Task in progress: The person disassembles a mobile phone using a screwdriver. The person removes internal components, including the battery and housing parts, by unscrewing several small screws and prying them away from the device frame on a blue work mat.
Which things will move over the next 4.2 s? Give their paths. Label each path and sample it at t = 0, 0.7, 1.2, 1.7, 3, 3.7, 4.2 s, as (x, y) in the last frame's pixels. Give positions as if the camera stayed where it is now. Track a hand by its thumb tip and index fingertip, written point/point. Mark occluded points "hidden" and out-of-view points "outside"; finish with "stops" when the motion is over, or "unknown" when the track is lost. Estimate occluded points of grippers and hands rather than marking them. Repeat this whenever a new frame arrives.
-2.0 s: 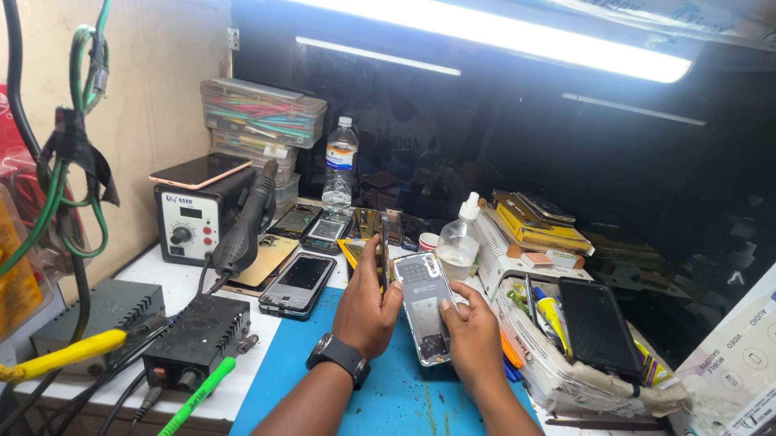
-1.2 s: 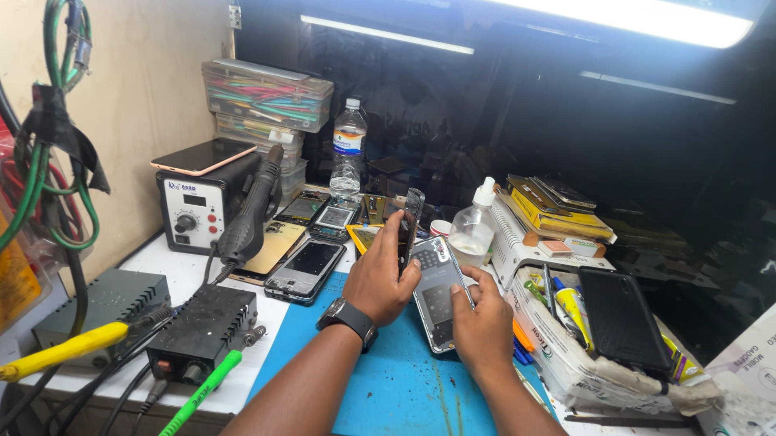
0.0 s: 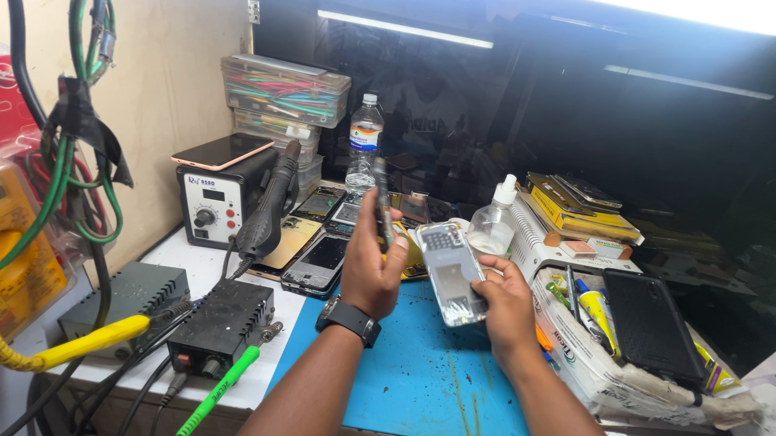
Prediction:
opened phone body with exposed battery: (383, 206) (326, 210) (375, 232) (432, 268) (421, 375) stops
grey phone back cover: (452, 274) (416, 314) (398, 313) stops
small SIM card tray: hidden hidden (452, 309) hidden (462, 302) (390, 326) (390, 326)
metal tweezers: hidden hidden hidden hidden (491, 353) (491, 353) (463, 326)
left hand: (399, 237)/(370, 184) (349, 225)/(336, 194) (382, 239)/(389, 214) (446, 275)/(450, 251) (379, 223)/(382, 246) (393, 232)/(390, 252) (404, 243)/(397, 261)
right hand: (476, 279)/(478, 255) (458, 302)/(449, 296) (467, 283)/(459, 271) (426, 319)/(454, 259) (454, 316)/(450, 283) (492, 268)/(486, 260) (469, 320)/(465, 305)

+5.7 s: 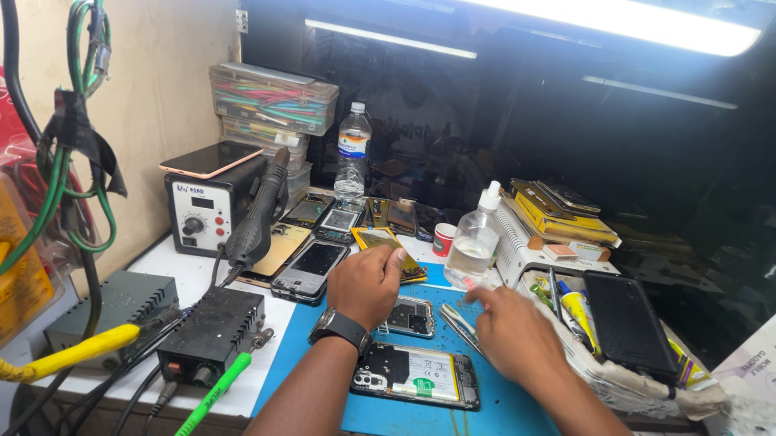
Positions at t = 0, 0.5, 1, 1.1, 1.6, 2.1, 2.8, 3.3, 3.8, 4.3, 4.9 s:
opened phone body with exposed battery: (415, 375) (415, 375) (415, 375) (415, 375) (415, 375) (415, 375) (415, 375) (415, 375) (415, 375) (418, 371) (447, 373)
red precision screwdriver: (470, 285) (496, 299) (496, 265) (492, 278) (632, 301) (643, 339) (494, 314) (486, 316) (479, 318) (499, 321) (461, 307)
left hand: (400, 248)/(389, 270) (401, 248)/(389, 271) (401, 248)/(391, 273) (401, 248)/(389, 273) (404, 247)/(395, 268) (404, 246)/(397, 263) (403, 247)/(397, 265) (402, 246)/(396, 266) (431, 282)/(423, 286) (374, 394)/(375, 314) (423, 406)/(415, 333)
right hand: (485, 313)/(470, 301) (504, 328)/(492, 314) (520, 294)/(499, 277) (505, 309)/(485, 281) (620, 313)/(631, 272) (615, 349)/(633, 312) (490, 313)/(495, 270) (483, 312)/(484, 269) (468, 328)/(481, 289) (486, 324)/(510, 283) (450, 307)/(469, 266)

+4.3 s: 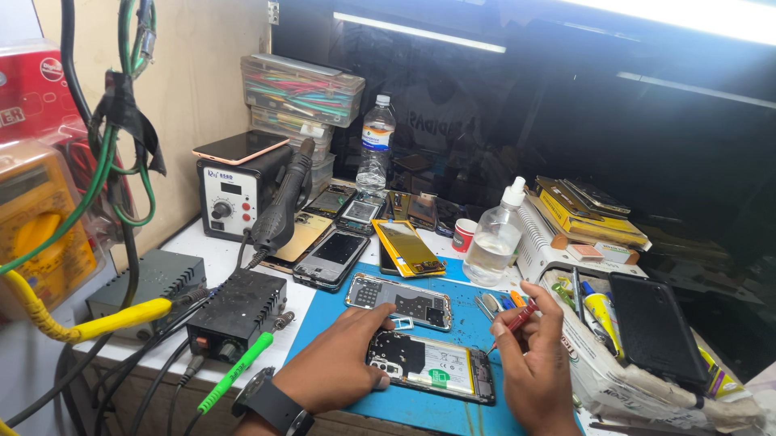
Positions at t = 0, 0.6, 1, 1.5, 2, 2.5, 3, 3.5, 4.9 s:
opened phone body with exposed battery: (430, 366) (460, 369) (470, 375) stops
red precision screwdriver: (514, 321) (476, 305) (481, 312) (482, 315) (484, 313) (472, 312) (469, 310) (470, 311) (488, 313)
left hand: (387, 385)/(390, 308) (435, 400)/(429, 329) (391, 346)/(407, 338) (387, 344)/(378, 343) (401, 287)/(403, 281) (435, 388)/(430, 339) (435, 389)/(431, 343) (435, 391)/(432, 343) (438, 394)/(443, 322)
right hand: (501, 324)/(527, 284) (465, 305)/(486, 265) (472, 310)/(492, 273) (472, 310)/(493, 273) (473, 309)/(493, 273) (465, 307)/(488, 269) (458, 313)/(473, 278) (462, 311)/(477, 275) (475, 315)/(503, 283)

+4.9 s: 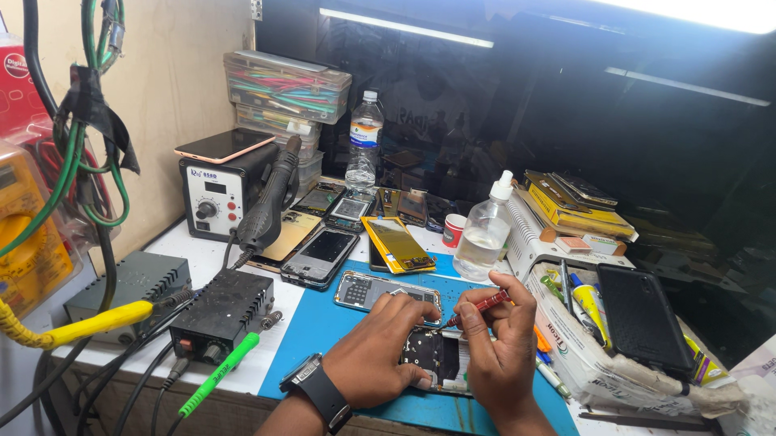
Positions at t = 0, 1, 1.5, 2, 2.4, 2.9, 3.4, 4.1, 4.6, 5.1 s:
red precision screwdriver: (478, 306) (441, 297) (441, 297) (444, 294) (450, 297) (464, 299) (478, 323) (479, 320) (467, 306) (473, 308)
left hand: (429, 389)/(434, 316) (426, 387)/(420, 326) (429, 387)/(418, 338) (429, 392)/(423, 338) (430, 391)/(424, 339) (418, 348)/(424, 337) (426, 316)/(426, 315) (419, 310)/(424, 312) (413, 306)/(423, 291) (408, 302)/(412, 299)
right hand: (466, 309)/(492, 277) (422, 290)/(436, 279) (443, 296)/(430, 283) (443, 304)/(428, 270) (442, 306)/(446, 290) (458, 304)/(463, 288) (471, 315)/(483, 302) (470, 310)/(483, 300) (464, 305)/(466, 300) (472, 305)/(478, 292)

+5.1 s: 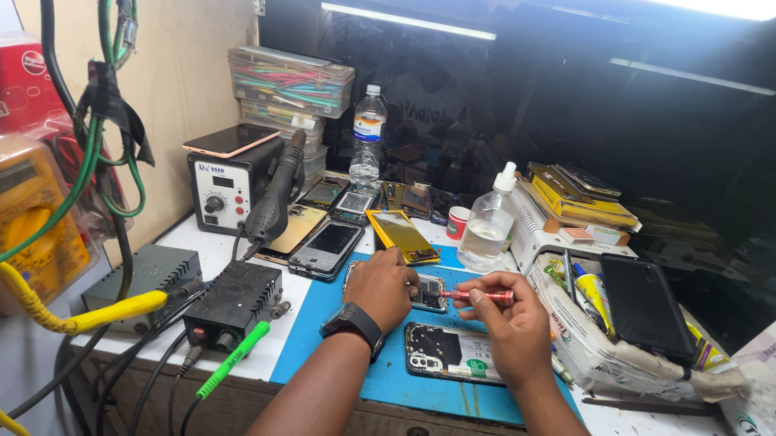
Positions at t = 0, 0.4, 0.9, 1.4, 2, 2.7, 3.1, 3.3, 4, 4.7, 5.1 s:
red precision screwdriver: (477, 296) (489, 303) (473, 306) (472, 305) (469, 307) (470, 306) (468, 306) (466, 306) (485, 327) (527, 300) (499, 313)
left hand: (413, 292)/(416, 288) (424, 286)/(420, 287) (424, 292)/(420, 291) (426, 293)/(421, 292) (429, 291)/(423, 290) (429, 290)/(421, 291) (434, 298)/(429, 297) (437, 307)/(431, 309) (427, 326)/(427, 327) (449, 380)/(451, 317) (451, 378)/(449, 322)
right hand: (476, 293)/(481, 280) (491, 292)/(507, 263) (472, 299)/(480, 267) (470, 300)/(478, 270) (469, 302)/(475, 272) (470, 302)/(475, 271) (466, 302)/(473, 272) (462, 304)/(472, 273) (478, 325)/(491, 308) (527, 295)/(543, 283) (503, 307)/(519, 281)

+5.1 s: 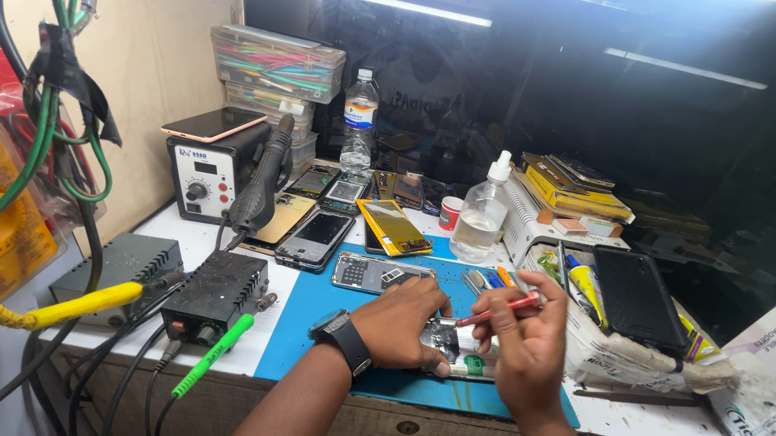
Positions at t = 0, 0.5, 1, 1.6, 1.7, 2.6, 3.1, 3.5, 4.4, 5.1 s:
red precision screwdriver: (497, 310) (485, 316) (462, 293) (444, 297) (440, 307) (444, 285) (441, 286) (445, 263) (446, 281) (449, 279)
left hand: (445, 376)/(445, 319) (446, 377)/(446, 319) (447, 377)/(442, 325) (424, 311)/(415, 310) (421, 315)/(414, 305) (416, 360)/(408, 313) (419, 291)/(409, 293) (424, 271)/(410, 272) (416, 301)/(419, 299) (414, 311)/(424, 314)
right hand: (501, 304)/(518, 277) (485, 309)/(498, 282) (447, 294)/(454, 280) (433, 309)/(442, 293) (421, 301)/(444, 294) (430, 279)/(440, 271) (434, 279)/(424, 252) (434, 252)/(448, 245) (431, 282)/(432, 259) (442, 290)/(449, 270)

